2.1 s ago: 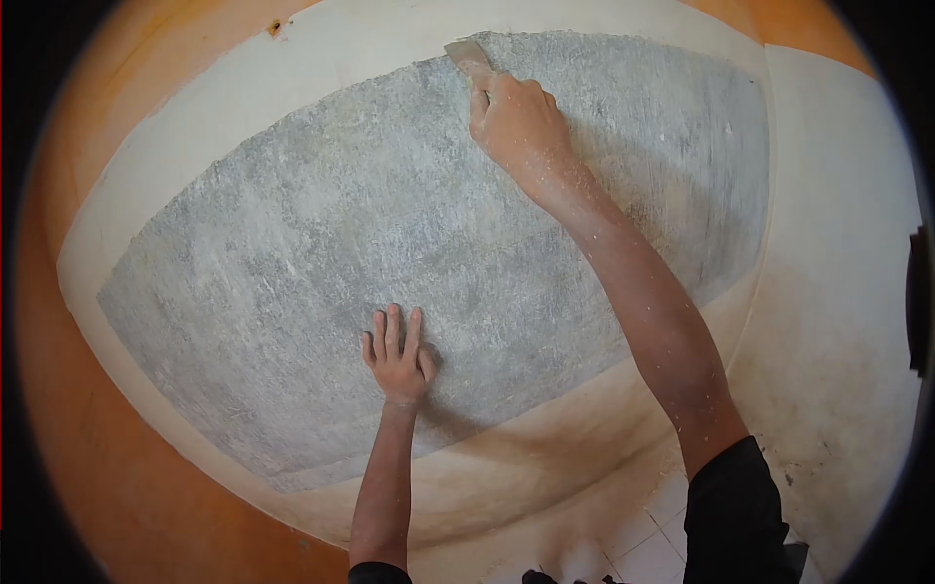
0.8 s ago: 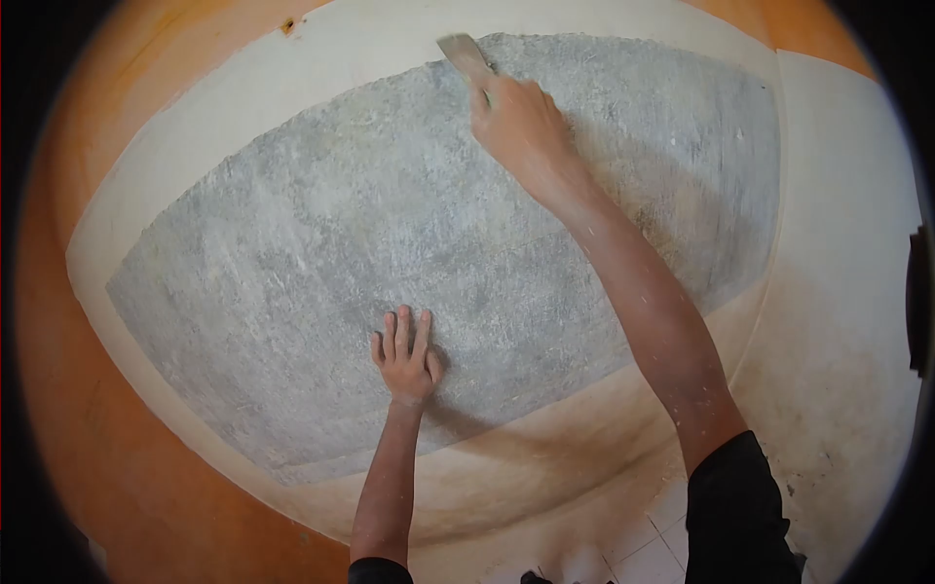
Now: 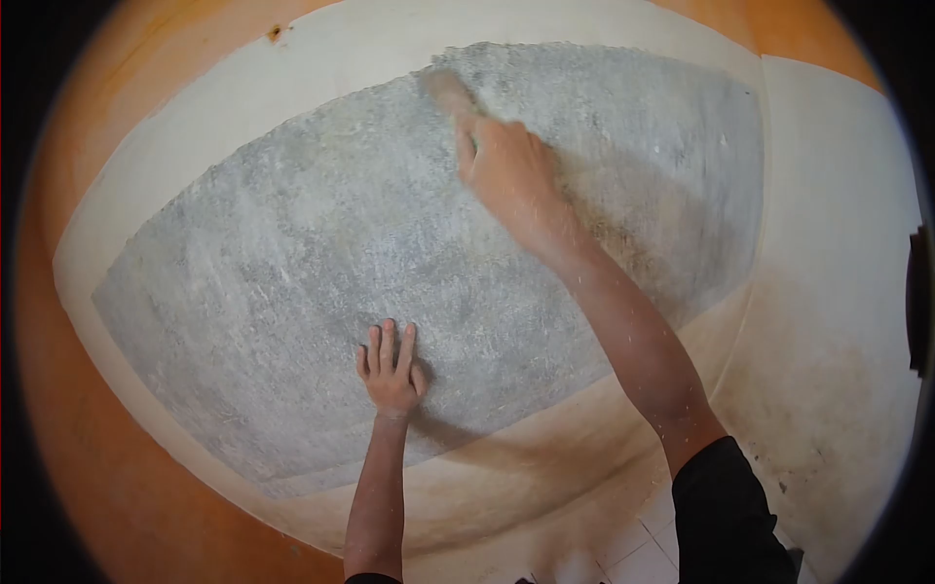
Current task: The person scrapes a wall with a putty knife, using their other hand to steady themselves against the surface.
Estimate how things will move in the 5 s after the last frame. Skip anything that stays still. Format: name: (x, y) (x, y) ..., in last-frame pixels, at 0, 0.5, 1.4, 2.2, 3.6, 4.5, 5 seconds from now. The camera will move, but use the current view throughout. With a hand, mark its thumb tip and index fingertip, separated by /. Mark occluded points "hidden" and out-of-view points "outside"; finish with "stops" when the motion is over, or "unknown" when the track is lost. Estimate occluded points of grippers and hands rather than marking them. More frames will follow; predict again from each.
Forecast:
putty knife with green handle: (459, 101) (439, 109) (441, 88) (451, 78) (408, 116) (396, 111) (384, 107)
left hand: (405, 360)/(408, 328) (406, 360)/(409, 328) (399, 367)/(408, 333) (361, 417)/(339, 389) unknown
right hand: (467, 154)/(461, 143) (439, 147)/(437, 133) (448, 109)/(447, 106) (465, 95)/(467, 86) (412, 135)/(424, 117) (404, 130)/(411, 112) (394, 129)/(399, 109)

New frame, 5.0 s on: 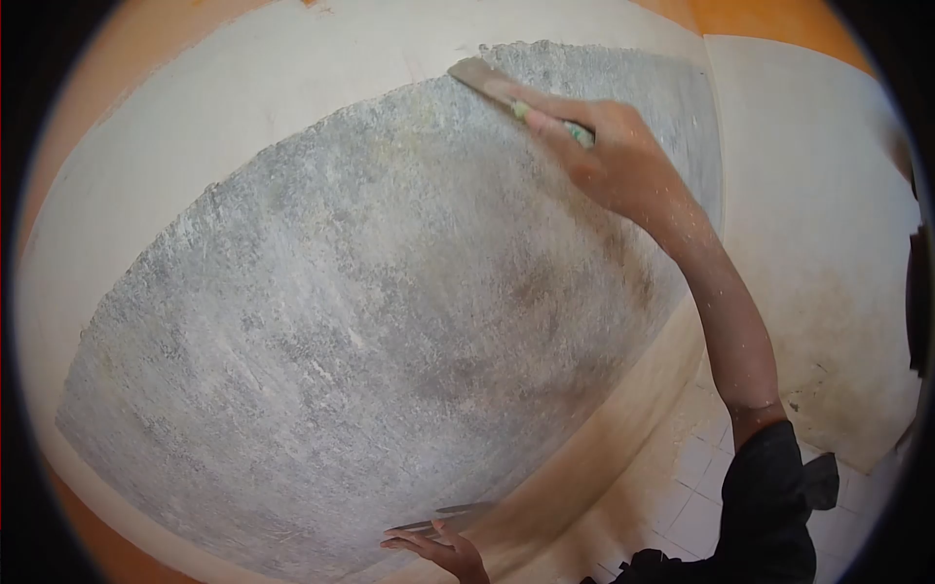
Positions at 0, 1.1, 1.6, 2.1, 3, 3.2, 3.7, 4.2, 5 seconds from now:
putty knife with green handle: (510, 96) (502, 117) (511, 108) (518, 99) (549, 91) (589, 129) (608, 98) (606, 66) (526, 90)
right hand: (538, 123)/(522, 102) (527, 144)/(513, 123) (534, 134)/(522, 113) (543, 124)/(527, 102) (568, 124)/(559, 100) (603, 159)/(594, 132) (621, 121)/(606, 101) (627, 82)/(611, 68) (564, 120)/(530, 99)

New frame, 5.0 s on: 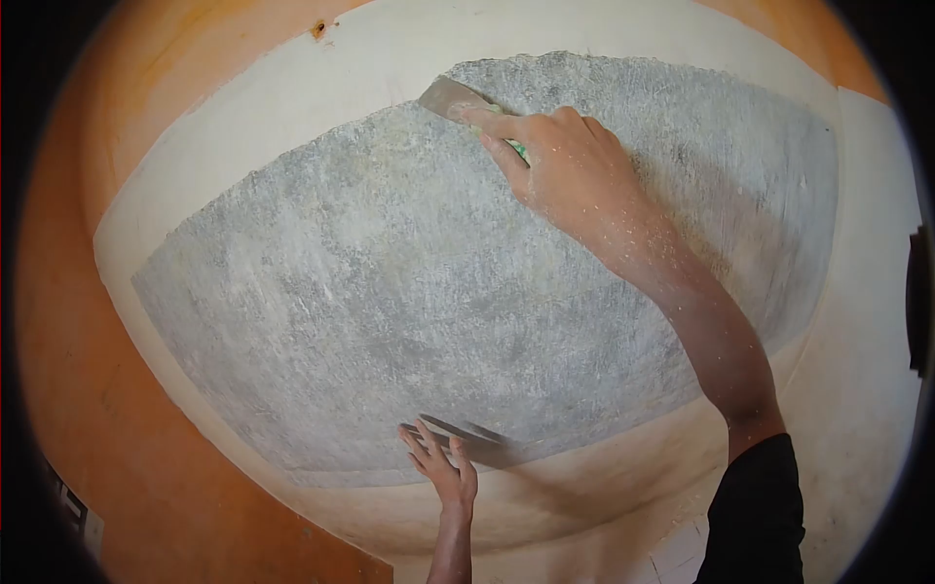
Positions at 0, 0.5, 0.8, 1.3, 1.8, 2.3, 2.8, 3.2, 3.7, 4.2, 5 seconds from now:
putty knife with green handle: (472, 115) (449, 118) (444, 114) (462, 124) (445, 119) (437, 122) (436, 165) (420, 135) (412, 145) (420, 130) (446, 179)
left hand: (456, 438)/(415, 421) (417, 395)/(374, 365) (384, 339)/(354, 302) (358, 337)/(350, 296) (354, 337)/(349, 296) unknown
right hand: (511, 147)/(485, 123) (459, 174)/(453, 148) (459, 164)/(453, 139) (471, 185)/(470, 146) (446, 159)/(455, 147) (440, 166)/(448, 165) (437, 199)/(447, 189) (421, 173)/(436, 163) (419, 183)/(429, 180) (427, 169)/(438, 176) (450, 219)/(456, 199)

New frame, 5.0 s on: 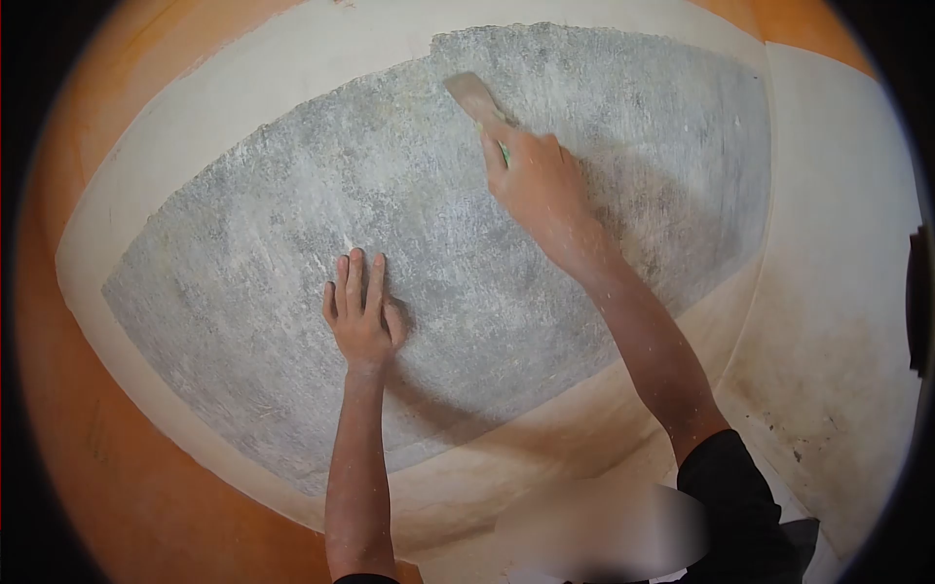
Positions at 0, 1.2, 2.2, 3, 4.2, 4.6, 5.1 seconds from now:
putty knife with green handle: (484, 111) (619, 363) (589, 282) (488, 107) (447, 59) (462, 67) (456, 60)
left hand: (380, 298)/(378, 258) (387, 300)/(376, 262) (615, 307)/(592, 301) (500, 121)/(473, 116) (467, 86)/(445, 91) (457, 85)/(437, 94) (466, 90)/(448, 92)
right hand: (493, 140)/(487, 130) (617, 385)/(617, 361) (606, 303)/(607, 261) (600, 330)/(623, 294) unknown

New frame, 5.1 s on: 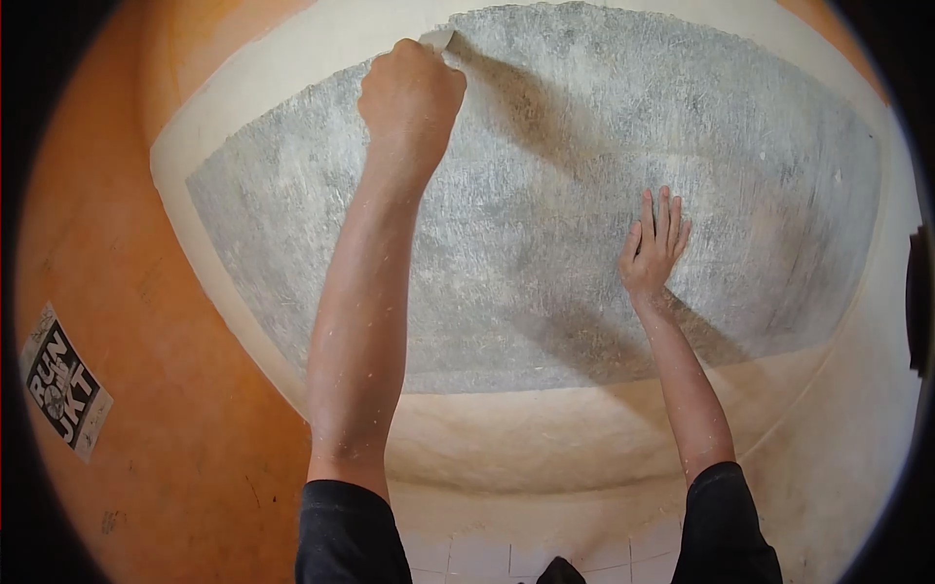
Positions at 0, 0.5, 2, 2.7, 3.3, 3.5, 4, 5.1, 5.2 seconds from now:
putty knife with green handle: (432, 44) (434, 41) (445, 35) (437, 38) (431, 61) (427, 58) (423, 65) (420, 45) (424, 49)
left hand: (437, 72)/(429, 72) (446, 75)/(437, 75) (459, 68)/(449, 67) (445, 71)/(434, 70) (439, 79)/(435, 84) (434, 78)/(427, 79) (430, 82)/(425, 82) (427, 88)/(422, 88) (428, 88)/(421, 90)

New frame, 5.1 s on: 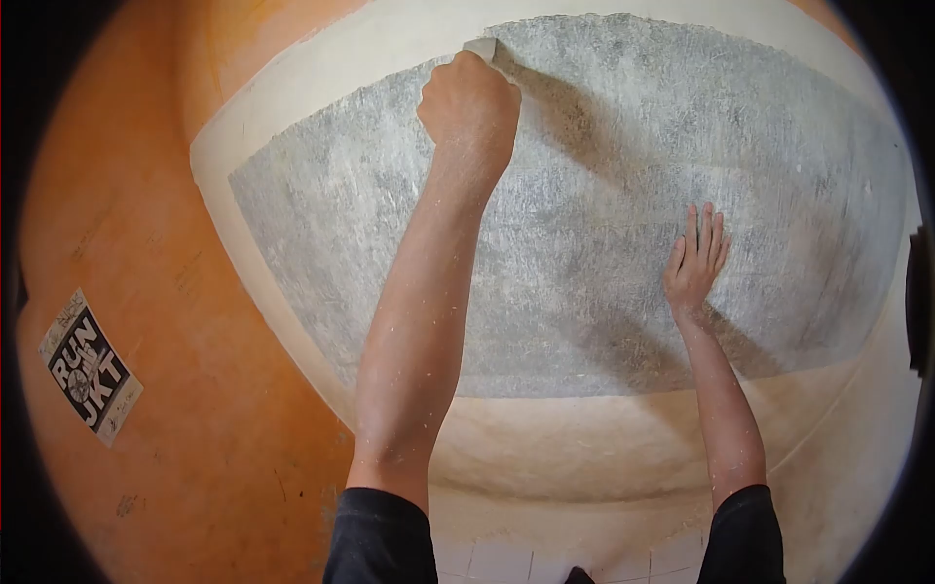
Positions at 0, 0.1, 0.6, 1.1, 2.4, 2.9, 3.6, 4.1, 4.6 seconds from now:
putty knife with green handle: (478, 53) (482, 57) (480, 51) (479, 51) (478, 45) (477, 50) (481, 46) (487, 47) (480, 86)
left hand: (486, 95)/(481, 95) (487, 95)/(480, 97) (488, 72)/(484, 73) (488, 74)/(481, 72) (490, 67)/(481, 69) (488, 71)/(482, 67) (497, 80)/(487, 81) (501, 85)/(494, 84) (491, 104)/(483, 101)

